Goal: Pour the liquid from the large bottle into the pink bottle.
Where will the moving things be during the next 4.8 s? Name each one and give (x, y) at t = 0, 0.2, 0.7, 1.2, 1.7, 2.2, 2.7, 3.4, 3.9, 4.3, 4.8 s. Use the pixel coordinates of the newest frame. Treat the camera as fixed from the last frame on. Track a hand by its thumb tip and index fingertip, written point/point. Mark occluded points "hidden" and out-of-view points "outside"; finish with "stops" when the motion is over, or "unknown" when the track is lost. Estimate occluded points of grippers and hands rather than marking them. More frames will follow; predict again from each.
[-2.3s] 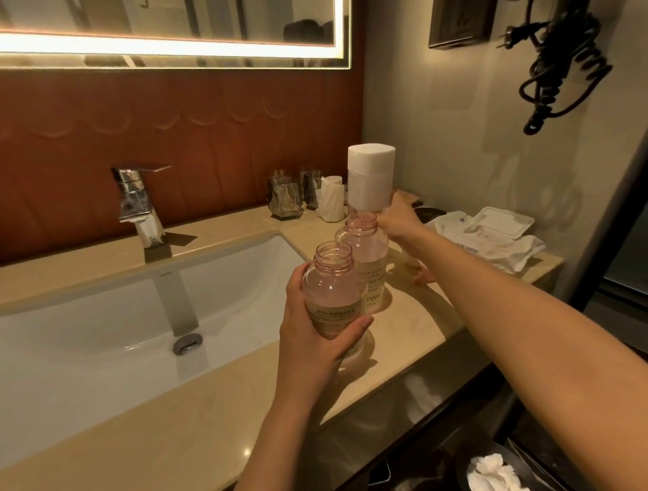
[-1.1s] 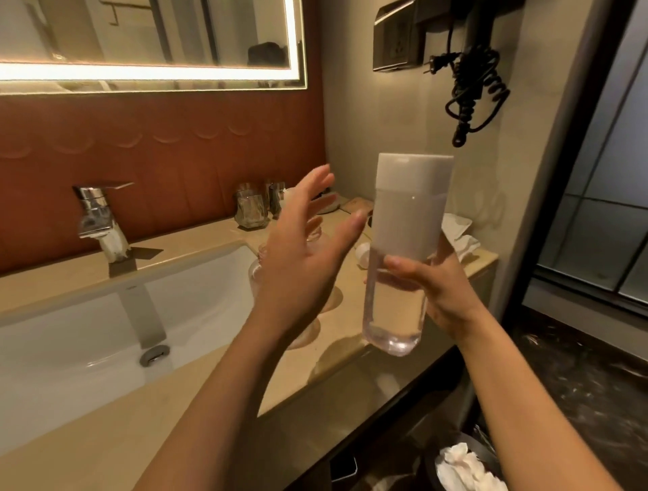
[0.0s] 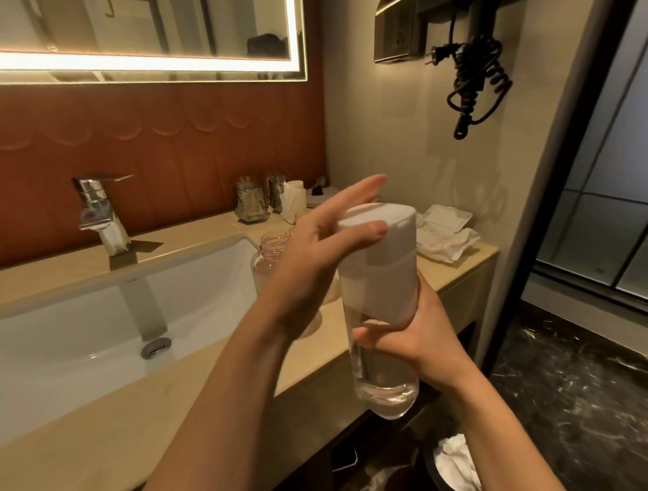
large clear bottle: (382, 322) (375, 320) (374, 320) (373, 321) (376, 318) (376, 320) (377, 318) (345, 318) (346, 303) (359, 258) (362, 239)
white bottle cap: (378, 227) (354, 234) (348, 233) (348, 234) (345, 232) (332, 234) (241, 245) (176, 382) (156, 388) stops
pink bottle with label: (271, 275) (271, 275) (271, 275) (271, 275) (271, 275) (271, 275) (271, 275) (271, 275) (271, 275) (277, 282) (285, 283)
left hand: (396, 228)/(392, 172) (399, 226)/(359, 171) (407, 250)/(370, 157) (382, 248)/(367, 180) (386, 261)/(364, 178) (368, 266)/(346, 182) (281, 251)/(239, 194) (211, 372)/(170, 318) (275, 321)/(218, 272) (324, 288)/(248, 246) (324, 305)/(282, 263)
right hand: (354, 340)/(367, 257) (334, 341)/(366, 255) (338, 345)/(361, 259) (337, 342)/(368, 263) (340, 343)/(367, 255) (339, 346)/(359, 264) (339, 341)/(362, 261) (309, 345)/(333, 255) (310, 329)/(336, 250) (331, 283)/(350, 220) (340, 266)/(345, 209)

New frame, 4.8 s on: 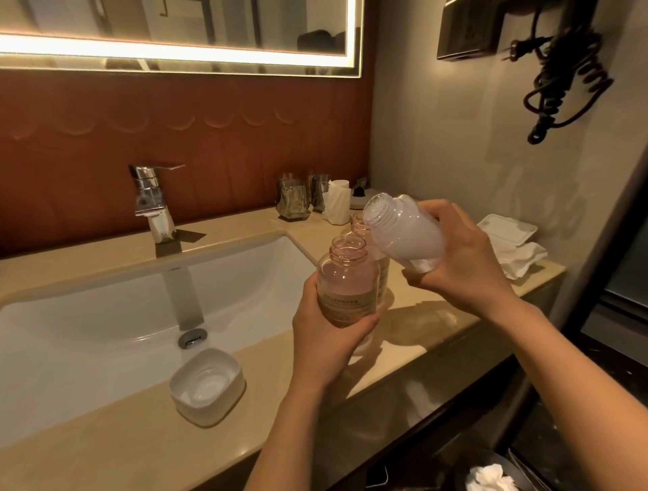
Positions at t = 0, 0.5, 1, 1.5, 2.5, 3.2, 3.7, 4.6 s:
large clear bottle: (427, 246) (434, 238) (432, 235) (432, 230) (433, 224) stops
right hand: (399, 274)/(411, 212) (413, 270)/(413, 205) (413, 270)/(407, 204) (415, 265)/(404, 201) (418, 262)/(404, 192) stops

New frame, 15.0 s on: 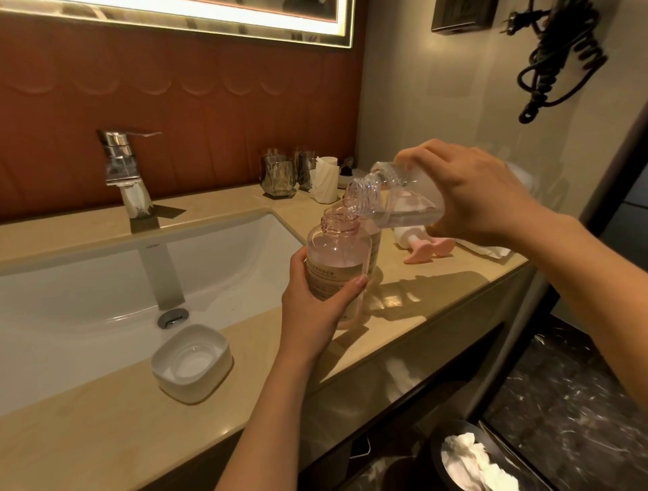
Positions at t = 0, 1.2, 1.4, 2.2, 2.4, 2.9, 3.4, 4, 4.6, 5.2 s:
large clear bottle: (429, 192) (431, 193) (429, 197) (428, 224) (448, 224) (459, 213) (428, 214) (429, 200) (420, 194) (420, 187)
left hand: (366, 281)/(326, 241) (364, 279)/(325, 240) (364, 280)/(325, 240) (368, 295)/(318, 248) (381, 297)/(315, 243) (366, 311)/(312, 240) (361, 311)/(317, 249) (369, 293)/(321, 246) (371, 295)/(325, 249) (370, 297)/(324, 252)
right hand: (417, 230)/(394, 159) (418, 231)/(396, 158) (417, 236)/(397, 162) (401, 251)/(422, 186) (409, 240)/(443, 179) (419, 218)/(464, 168) (392, 211)/(436, 173) (411, 227)/(414, 160) (406, 228)/(392, 164) (408, 226)/(391, 159)

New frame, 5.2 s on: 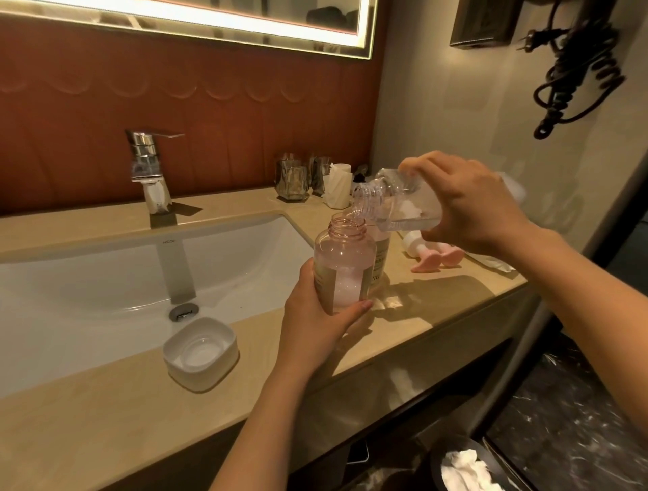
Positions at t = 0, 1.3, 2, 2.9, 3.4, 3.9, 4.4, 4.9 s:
large clear bottle: (429, 197) (432, 195) (424, 219) (449, 235) (433, 232) stops
pink bottle with label: (344, 269) (343, 269) (344, 270) (315, 264) (312, 222) (333, 214) (340, 213) (357, 199)
left hand: (375, 302)/(333, 256) (374, 301)/(333, 255) (372, 303)/(333, 256) (346, 282)/(304, 250) (336, 239)/(306, 219) (354, 235)/(329, 210) (360, 249)/(338, 197) (399, 241)/(357, 198)
right hand: (416, 234)/(402, 169) (418, 231)/(401, 165) (413, 248)/(405, 187) (413, 244)/(443, 189) (401, 247)/(429, 192) (410, 248)/(427, 194) (403, 243)/(427, 198) (402, 243)/(432, 197)

